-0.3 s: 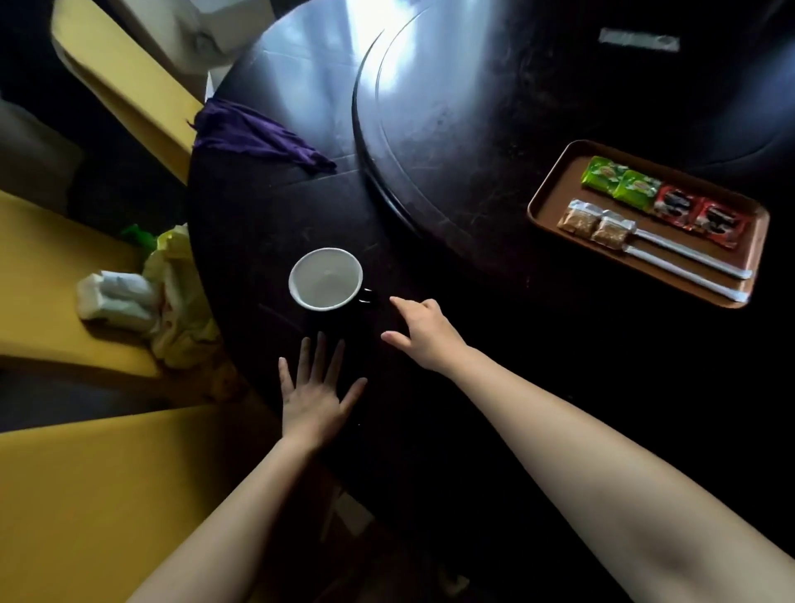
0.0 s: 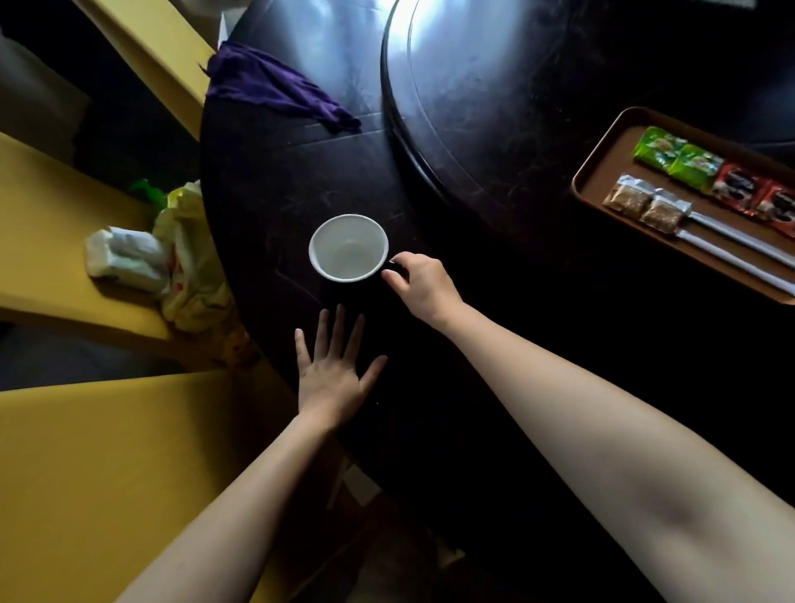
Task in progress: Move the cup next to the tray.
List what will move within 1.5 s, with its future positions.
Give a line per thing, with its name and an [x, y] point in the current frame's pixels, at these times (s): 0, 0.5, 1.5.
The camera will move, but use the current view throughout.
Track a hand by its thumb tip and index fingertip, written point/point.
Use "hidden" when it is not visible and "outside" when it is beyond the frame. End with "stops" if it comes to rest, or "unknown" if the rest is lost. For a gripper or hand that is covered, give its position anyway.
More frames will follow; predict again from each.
dark cup with white interior: [349, 251] [382, 238] [547, 93]
left hand: [382, 357]/[357, 311] [385, 343]/[359, 300] [440, 232]/[411, 201]
right hand: [386, 271]/[393, 265] [422, 255]/[426, 242] [577, 119]/[570, 120]

